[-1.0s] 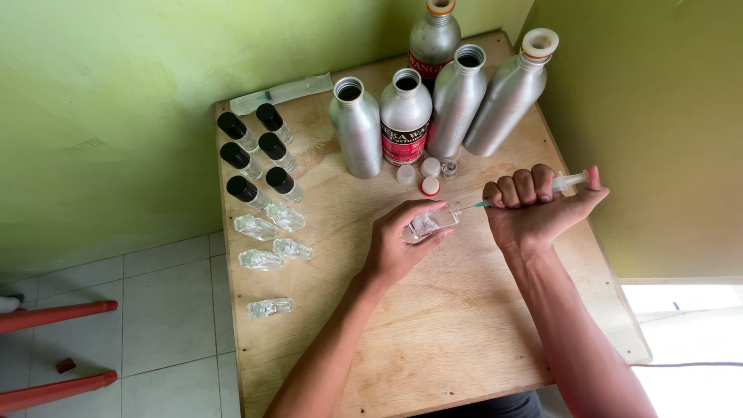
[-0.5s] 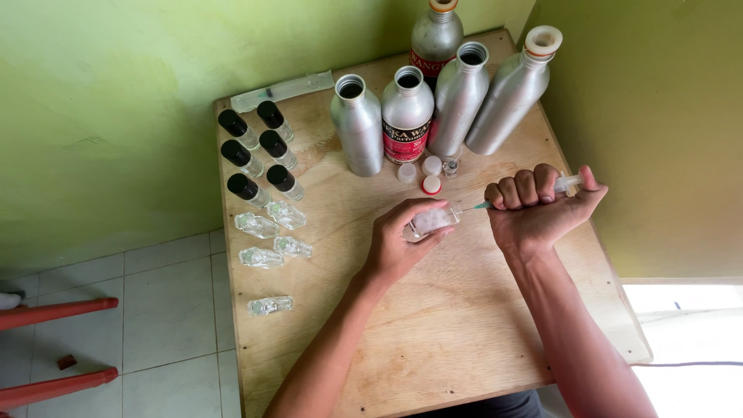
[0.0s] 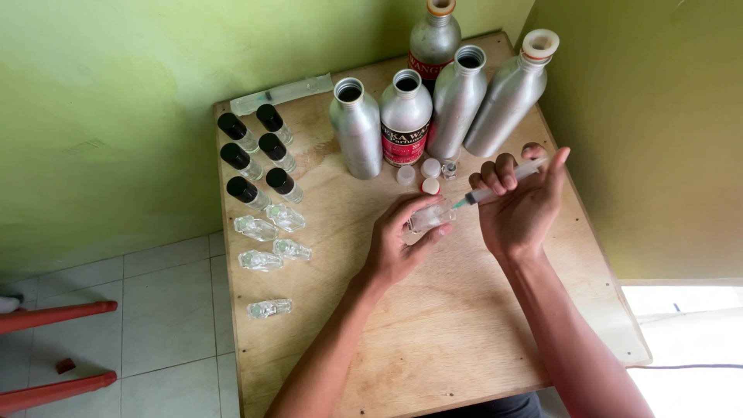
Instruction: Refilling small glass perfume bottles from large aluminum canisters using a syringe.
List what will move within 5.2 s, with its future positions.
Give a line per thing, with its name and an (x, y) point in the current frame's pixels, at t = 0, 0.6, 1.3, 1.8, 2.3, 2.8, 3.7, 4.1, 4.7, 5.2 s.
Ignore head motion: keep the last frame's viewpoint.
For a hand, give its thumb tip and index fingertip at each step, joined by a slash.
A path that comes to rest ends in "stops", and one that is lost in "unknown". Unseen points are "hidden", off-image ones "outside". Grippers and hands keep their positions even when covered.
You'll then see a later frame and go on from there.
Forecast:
clear plastic syringe: (502, 182) (497, 187) (513, 191) (497, 188) (521, 196) (523, 189) (552, 3) (478, 39) (486, 26) (485, 15)
small clear glass perfume bottle: (428, 218) (433, 227) (436, 229) (433, 228) (434, 228) (430, 229) (420, 217) (420, 217) (402, 202) (400, 198)
left hand: (449, 227)/(440, 195) (434, 220)/(453, 224) (439, 221)/(445, 240) (430, 218)/(441, 234) (431, 218)/(444, 233) (427, 217)/(439, 232) (408, 206)/(432, 220) (410, 205)/(430, 225) (384, 189)/(420, 187) (383, 187)/(416, 180)
right hand: (569, 155)/(526, 153) (537, 167)/(522, 157) (564, 158)/(543, 154) (570, 166)/(505, 189) (568, 167)/(544, 202) (586, 165)/(541, 194) outside (498, 22)/(471, 30) (501, 0)/(475, 16) outside/(468, 4)

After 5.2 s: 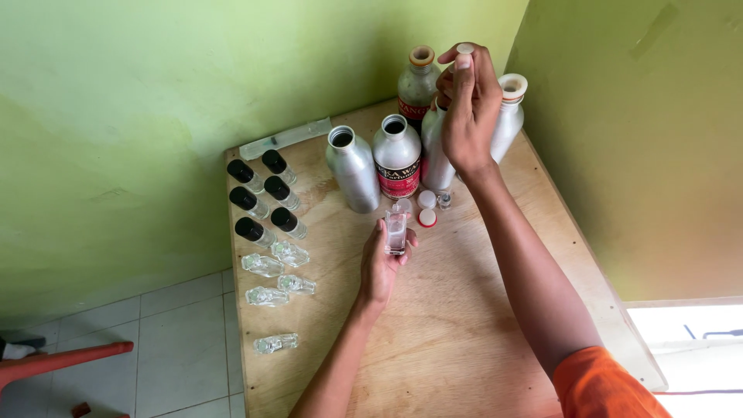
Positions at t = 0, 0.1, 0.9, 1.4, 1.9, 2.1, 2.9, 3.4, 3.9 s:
clear plastic syringe: (456, 78) (458, 77) (458, 76) (456, 75) (455, 75) (451, 76) (467, 53) (463, 59) (452, 76)
right hand: (468, 58)/(442, 68) (472, 55)/(446, 66) (477, 51)/(450, 55) (474, 49)/(445, 44) (475, 48)/(445, 33) (467, 50)/(440, 23) (472, 64)/(469, 24) (467, 62)/(454, 27) (459, 53)/(433, 45)

